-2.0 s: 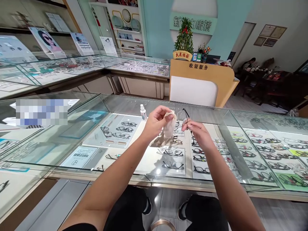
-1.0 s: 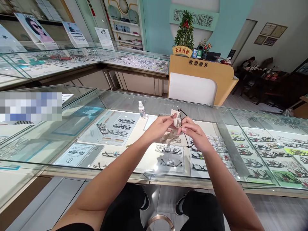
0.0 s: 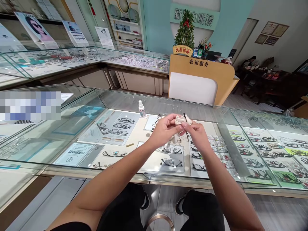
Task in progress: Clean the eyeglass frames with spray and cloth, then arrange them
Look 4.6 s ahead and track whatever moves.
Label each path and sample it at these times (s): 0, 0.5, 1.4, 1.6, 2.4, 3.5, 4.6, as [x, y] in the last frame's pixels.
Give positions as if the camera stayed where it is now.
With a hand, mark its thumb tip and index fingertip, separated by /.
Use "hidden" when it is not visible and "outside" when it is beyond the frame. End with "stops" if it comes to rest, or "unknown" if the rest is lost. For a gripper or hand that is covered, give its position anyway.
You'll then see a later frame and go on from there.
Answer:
beige cleaning cloth: [182, 121] [177, 123] [181, 118] [180, 120] [179, 118] [181, 119] [189, 128]
thin half-rim eyeglasses with black temples: [186, 126] [184, 124] [183, 124] [182, 125] [183, 124] [201, 115] [196, 114]
left hand: [187, 127]/[183, 119] [182, 119]/[181, 117] [184, 123]/[182, 121] [183, 123]/[180, 121] [179, 118]/[180, 117] [182, 118]/[183, 117] [190, 127]/[191, 127]
right hand: [181, 123]/[180, 135] [184, 124]/[179, 132] [183, 126]/[178, 133] [181, 128]/[178, 135] [183, 127]/[179, 132] [203, 114]/[198, 116] [196, 116]/[190, 119]

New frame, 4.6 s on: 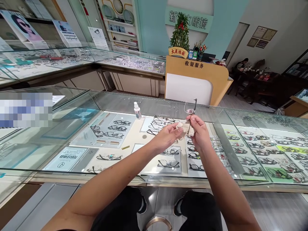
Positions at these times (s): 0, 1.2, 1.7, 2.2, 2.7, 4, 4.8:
beige cleaning cloth: [185, 129] [177, 131] [176, 130] [176, 126] [172, 128] [173, 135] [174, 139]
thin half-rim eyeglasses with black temples: [191, 115] [187, 117] [186, 117] [189, 116] [192, 113] [180, 120] [180, 120]
left hand: [185, 128]/[187, 128] [180, 124]/[179, 122] [180, 125]/[175, 121] [180, 123]/[174, 119] [171, 119]/[173, 117] [179, 127]/[176, 127] [184, 132]/[178, 133]
right hand: [191, 116]/[186, 120] [182, 122]/[178, 125] [182, 122]/[181, 125] [190, 118]/[188, 122] [192, 120]/[189, 122] [182, 121]/[181, 125] [182, 121]/[181, 125]

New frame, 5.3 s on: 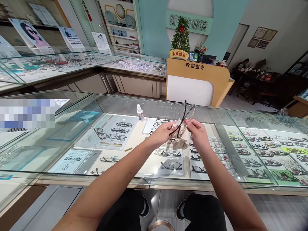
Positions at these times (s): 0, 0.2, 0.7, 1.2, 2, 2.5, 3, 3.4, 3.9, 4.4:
beige cleaning cloth: [180, 137] [178, 140] [179, 132] [177, 128] [175, 130] [175, 131] [173, 130] [167, 124] [103, 101] [110, 121]
thin half-rim eyeglasses with black temples: [184, 121] [182, 121] [189, 119] [181, 131] [177, 134] [180, 133] [177, 133] [190, 124] [188, 118] [188, 117]
left hand: [185, 129]/[180, 133] [187, 134]/[181, 133] [177, 121]/[177, 126] [177, 122]/[174, 126] [179, 127]/[174, 129] [181, 125]/[175, 128] [181, 124]/[176, 127] [165, 110]/[163, 112] [99, 94]/[98, 96] [128, 103]/[109, 100]
right hand: [186, 121]/[185, 126] [185, 122]/[185, 126] [191, 120]/[191, 124] [181, 130]/[184, 134] [178, 132]/[183, 136] [180, 130]/[185, 134] [179, 130]/[183, 134] [190, 121]/[191, 127] [193, 119]/[193, 121] [193, 119]/[192, 118]

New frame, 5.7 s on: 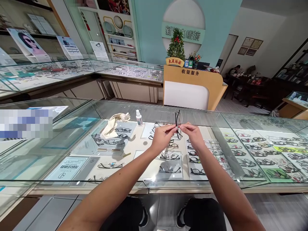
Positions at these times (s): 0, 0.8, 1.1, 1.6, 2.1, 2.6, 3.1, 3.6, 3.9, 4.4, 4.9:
thin half-rim eyeglasses with black temples: [178, 125] [177, 130] [176, 132] [176, 130] [173, 127] [179, 122] [190, 123] [194, 137] [204, 164] hidden hidden
left hand: [178, 129]/[179, 126] [177, 131]/[179, 132] [176, 134]/[177, 136] [172, 130]/[173, 131] [165, 132]/[167, 130] [162, 116]/[163, 124] [177, 134]/[175, 129] [192, 154]/[186, 144] [179, 166]/[177, 152] unknown
right hand: [180, 127]/[179, 126] [189, 124]/[185, 122] [184, 130]/[181, 128] [184, 128]/[179, 128] [188, 125]/[183, 124] [195, 120]/[191, 120] [200, 117]/[196, 117] [214, 132]/[205, 126] [268, 184]/[239, 160] unknown

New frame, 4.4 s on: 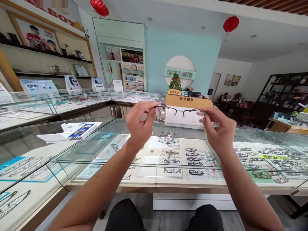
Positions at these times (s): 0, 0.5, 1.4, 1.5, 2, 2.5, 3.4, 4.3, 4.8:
thin half-rim eyeglasses with black temples: [181, 112] [189, 100] [197, 104] [197, 104] [193, 106] [177, 137] [169, 155] [171, 157] [174, 149]
left hand: [156, 109]/[159, 105] [159, 96]/[165, 89] [173, 97]/[175, 92] [174, 97]/[177, 93] [171, 100]/[174, 95] [166, 130]/[165, 129] [159, 146]/[158, 145] [162, 149]/[162, 149] [174, 152]/[173, 156]
right hand: [205, 116]/[200, 111] [224, 99]/[211, 97] [229, 102]/[218, 103] [225, 103]/[214, 103] [219, 105]/[211, 109] [191, 130]/[187, 135] [181, 156]/[179, 159] [183, 155]/[183, 160] [183, 151]/[182, 153]

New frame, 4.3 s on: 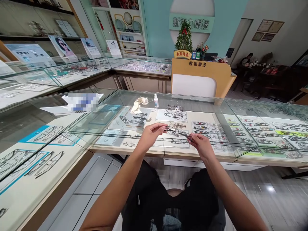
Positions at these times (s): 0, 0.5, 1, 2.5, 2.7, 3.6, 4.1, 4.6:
thin half-rim eyeglasses with black temples: [177, 133] [180, 125] [175, 125] [173, 122] stops
black full-rim eyeglasses: [174, 116] [174, 116] [174, 116] [174, 116] [174, 116] [180, 103] [175, 97] [180, 101]
left hand: [166, 126]/[167, 126] [180, 130]/[179, 133] [177, 126]/[176, 129] [172, 116]/[171, 117] [172, 113]/[172, 114] [179, 103]/[177, 105] [176, 98]/[175, 100] [179, 102]/[179, 103]
right hand: [191, 133]/[191, 137] [192, 129]/[190, 131] [180, 140]/[179, 139] [193, 117]/[195, 121] [193, 117]/[195, 120] [196, 117]/[195, 115] [187, 106]/[187, 107] [182, 101]/[182, 104]

